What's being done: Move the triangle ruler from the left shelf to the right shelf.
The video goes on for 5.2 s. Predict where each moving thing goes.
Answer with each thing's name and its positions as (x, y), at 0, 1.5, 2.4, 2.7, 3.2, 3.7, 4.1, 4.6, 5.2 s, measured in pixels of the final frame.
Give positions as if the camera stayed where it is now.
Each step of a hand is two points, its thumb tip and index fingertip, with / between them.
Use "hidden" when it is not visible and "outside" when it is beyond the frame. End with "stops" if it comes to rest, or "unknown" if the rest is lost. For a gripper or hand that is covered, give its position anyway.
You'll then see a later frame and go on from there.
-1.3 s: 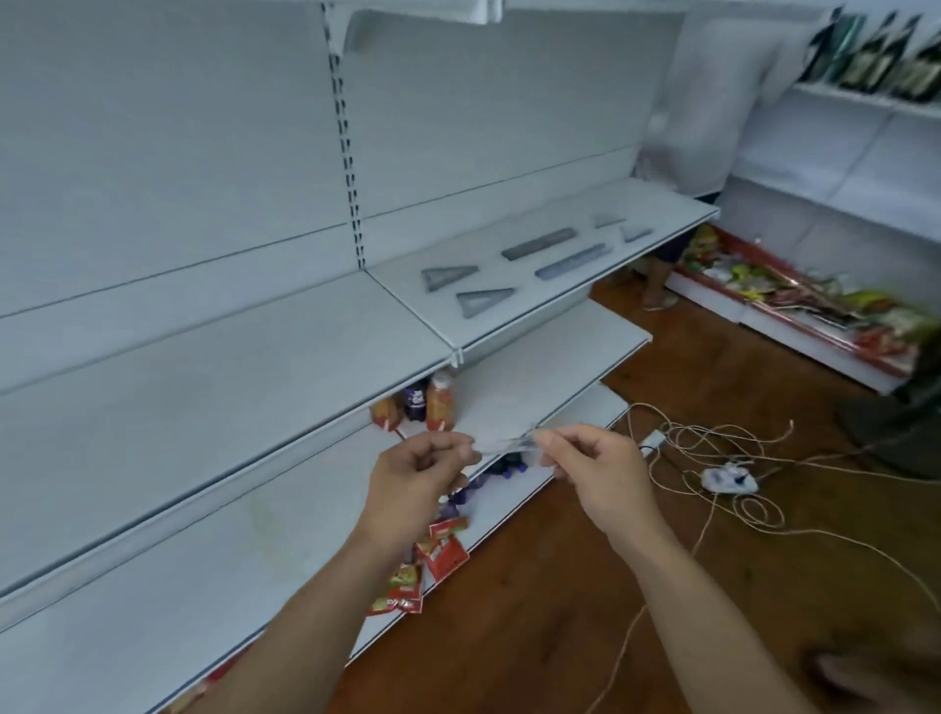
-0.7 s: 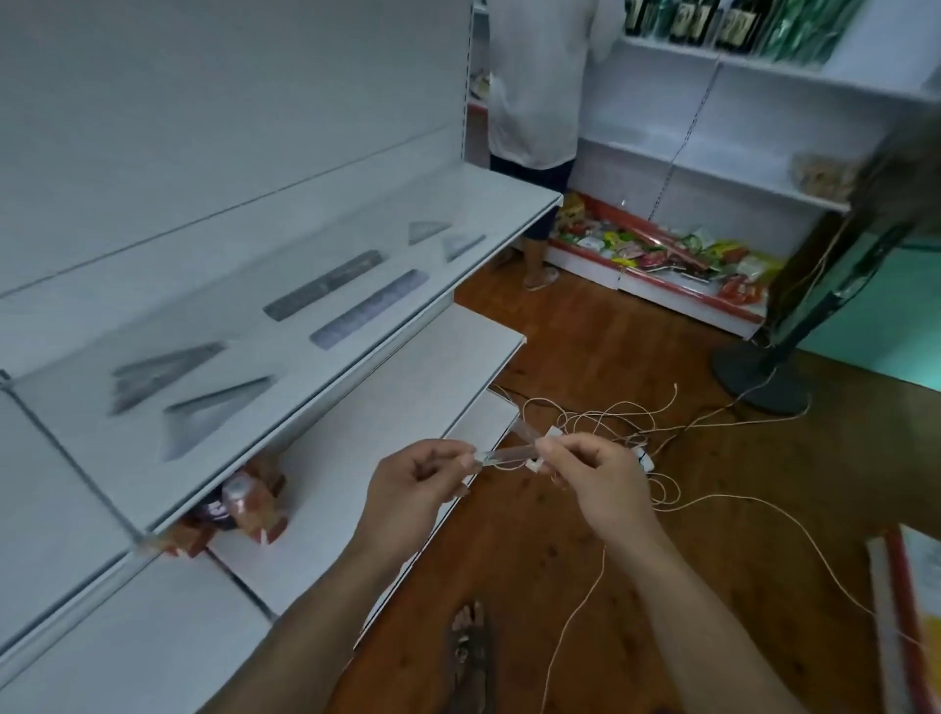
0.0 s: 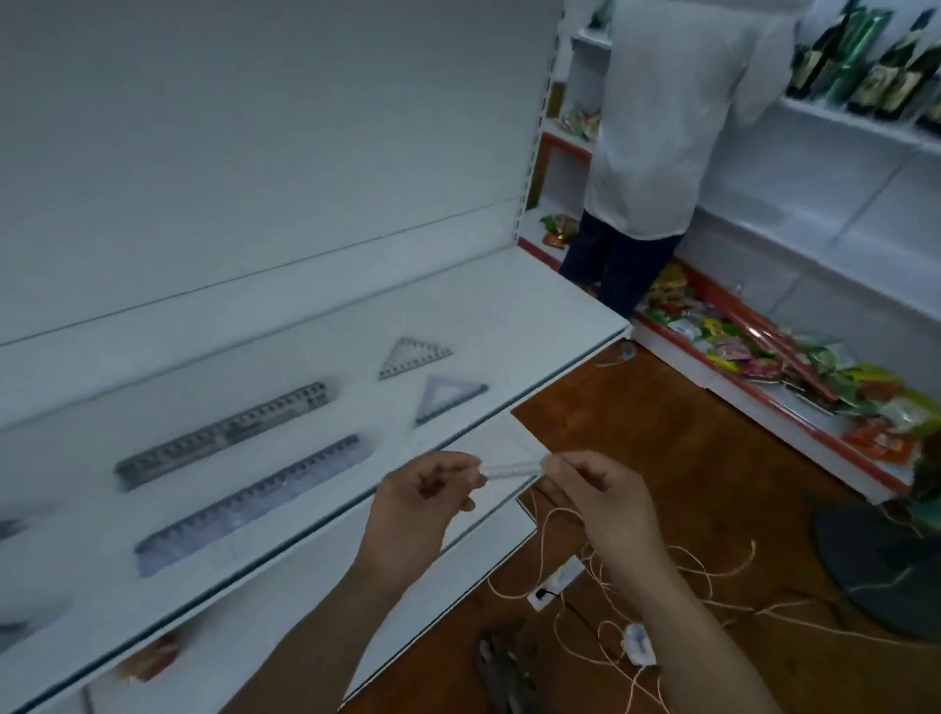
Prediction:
translucent lavender triangle ruler: (510, 468) (451, 389) stops
left hand: (472, 477)/(479, 467) (443, 400)/(420, 399) (443, 405)/(419, 403) (438, 411)/(417, 404) (434, 411)/(406, 400) outside unknown
right hand: (550, 460)/(540, 461) (484, 379)/(472, 374) (484, 387)/(473, 377) (485, 387)/(474, 377) (483, 374)/(474, 367) (141, 581)/(130, 559) unknown

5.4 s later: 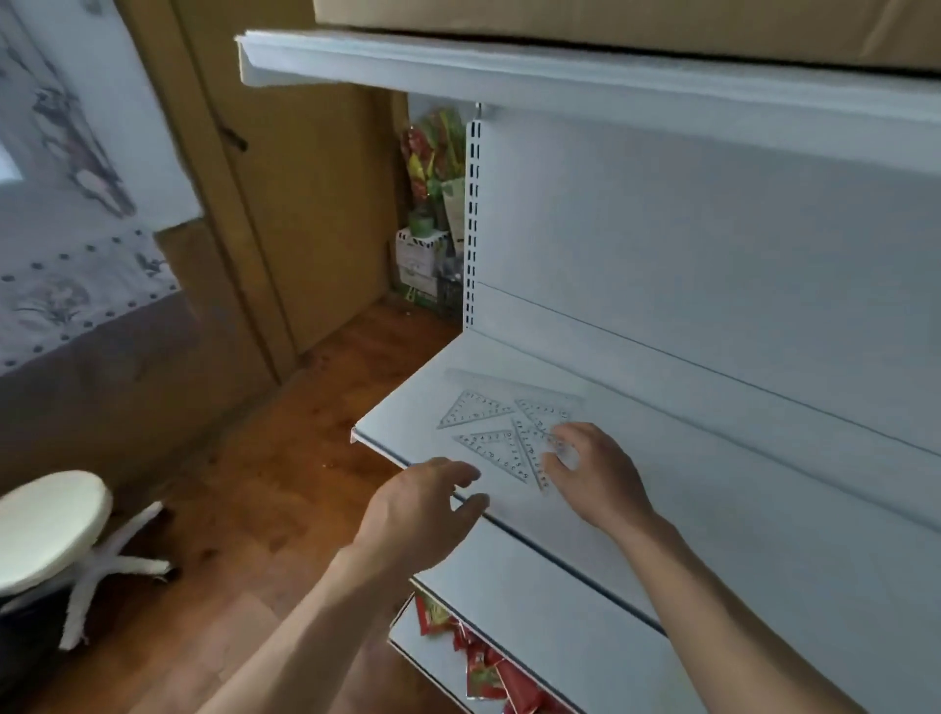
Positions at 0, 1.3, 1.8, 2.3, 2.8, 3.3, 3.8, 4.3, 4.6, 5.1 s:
clear numbered triangle ruler: (497, 449) (515, 481) (800, 706) hidden hidden hidden hidden hidden hidden outside
left hand: (490, 486)/(484, 461) (509, 439)/(521, 443) (771, 675)/(800, 671) unknown
right hand: (545, 451)/(551, 431) (523, 488)/(523, 468) outside unknown

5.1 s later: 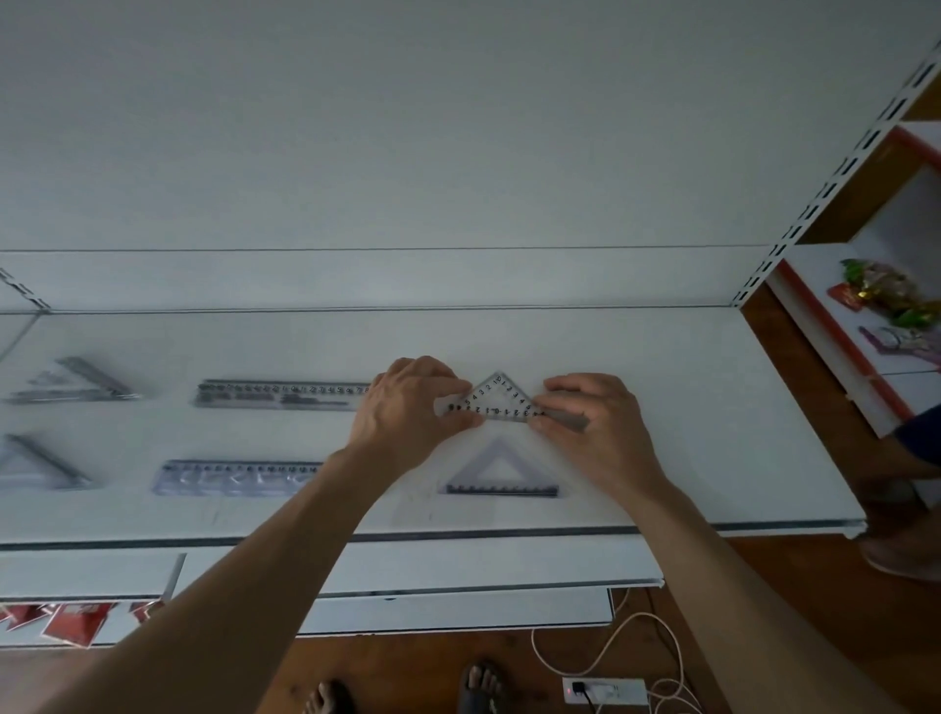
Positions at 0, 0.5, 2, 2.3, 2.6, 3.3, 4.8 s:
left hand: (482, 408)/(470, 380) (480, 406)/(470, 384) outside outside outside outside outside
right hand: (531, 417)/(534, 396) (530, 416)/(533, 397) outside outside outside outside outside

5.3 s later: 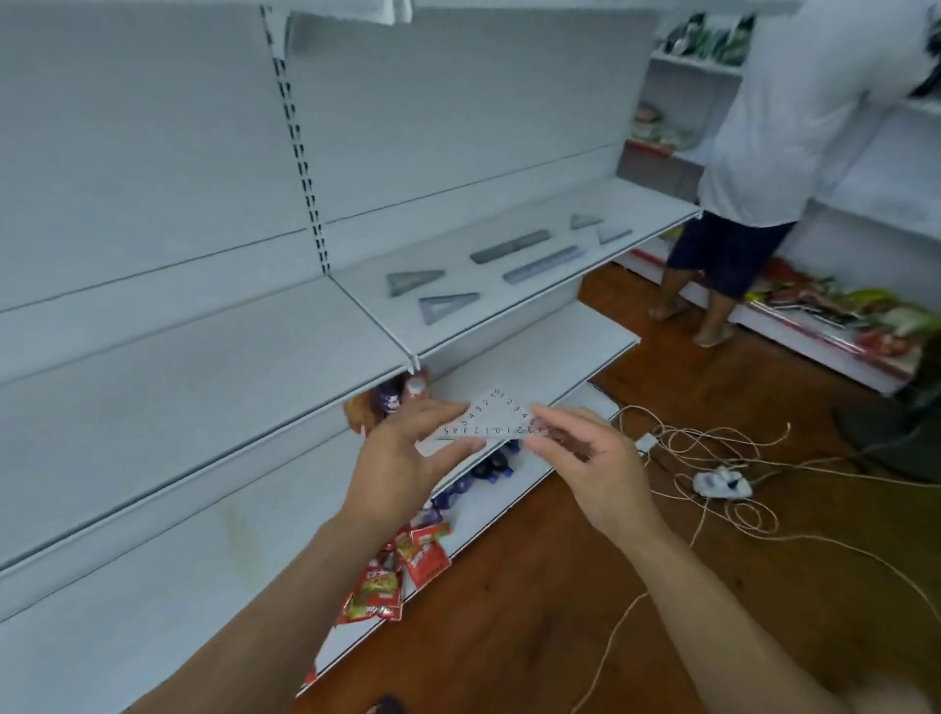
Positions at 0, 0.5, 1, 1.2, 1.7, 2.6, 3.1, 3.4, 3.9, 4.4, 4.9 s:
clear numbered triangle ruler: (491, 418) (631, 333) (659, 242) (642, 226) (598, 205) (579, 219) stops
left hand: (482, 444)/(472, 405) (631, 339)/(624, 319) (654, 250)/(648, 232) (640, 233)/(631, 219) (605, 210)/(591, 202) (581, 220)/(566, 216) (581, 220)/(566, 217) (581, 220)/(566, 217) (585, 204)/(568, 202) (559, 260)/(534, 261) (471, 480)/(429, 503)
right hand: (530, 440)/(528, 405) (658, 348)/(660, 325) (684, 248)/(682, 232) (664, 231)/(660, 218) (618, 206)/(611, 196) (597, 218)/(588, 210) (596, 217)/(588, 211) (596, 216)/(589, 211) (599, 207)/(590, 206) (546, 228)/(535, 226) (419, 378)/(391, 373)

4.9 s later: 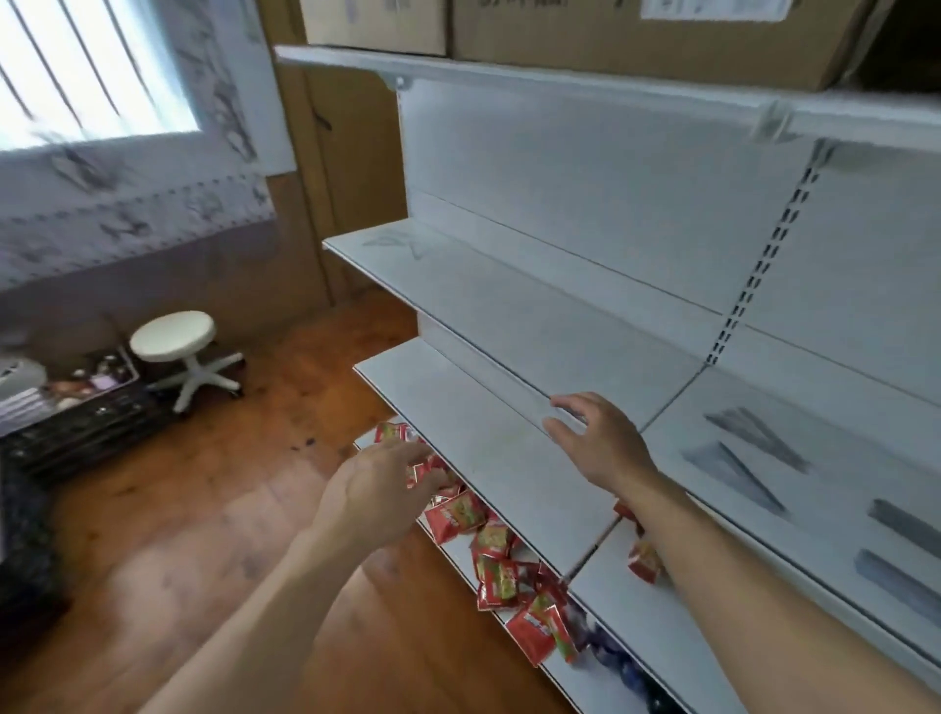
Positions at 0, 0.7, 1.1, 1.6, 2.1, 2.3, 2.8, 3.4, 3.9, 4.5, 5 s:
clear numbered triangle ruler: (416, 247) (416, 247) (416, 247) (411, 244) (388, 276) (401, 262) (450, 278) (554, 436) (757, 646) outside outside
left hand: (447, 462)/(435, 443) (350, 285)/(346, 281) (363, 247)/(363, 244) (377, 229)/(383, 228) (396, 240)/(404, 241) (403, 239)/(412, 243) (434, 269)/(443, 264) (535, 409)/(545, 409) (760, 616)/(770, 620) outside outside
right hand: (547, 417)/(550, 400) (397, 278)/(403, 272) (396, 257)/(404, 253) (387, 252)/(411, 249) (381, 285)/(383, 277) (400, 256)/(404, 260) (447, 279)/(449, 266) (541, 452)/(542, 440) (759, 682)/(768, 670) outside outside

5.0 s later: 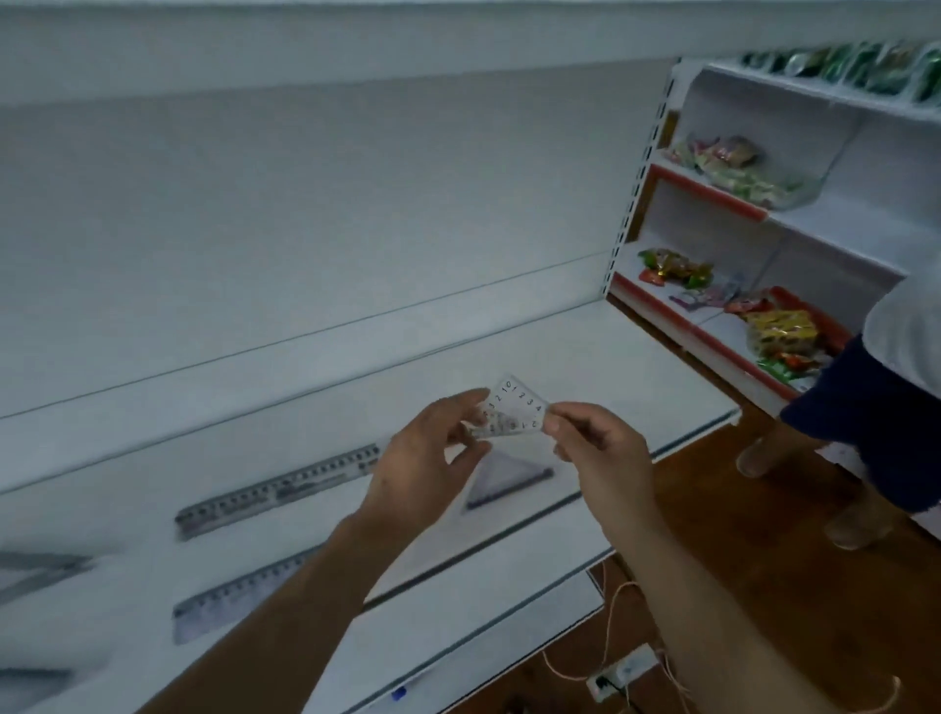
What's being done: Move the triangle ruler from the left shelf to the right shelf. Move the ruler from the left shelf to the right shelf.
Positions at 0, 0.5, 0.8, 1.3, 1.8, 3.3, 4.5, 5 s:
clear numbered triangle ruler: (509, 411) (488, 397) (479, 413) (479, 415) (481, 414) hidden hidden hidden
left hand: (486, 445)/(487, 391) (466, 420)/(450, 399) (460, 426)/(441, 413) stops
right hand: (551, 422)/(547, 410) (516, 410)/(511, 389) (504, 421)/(501, 403) stops

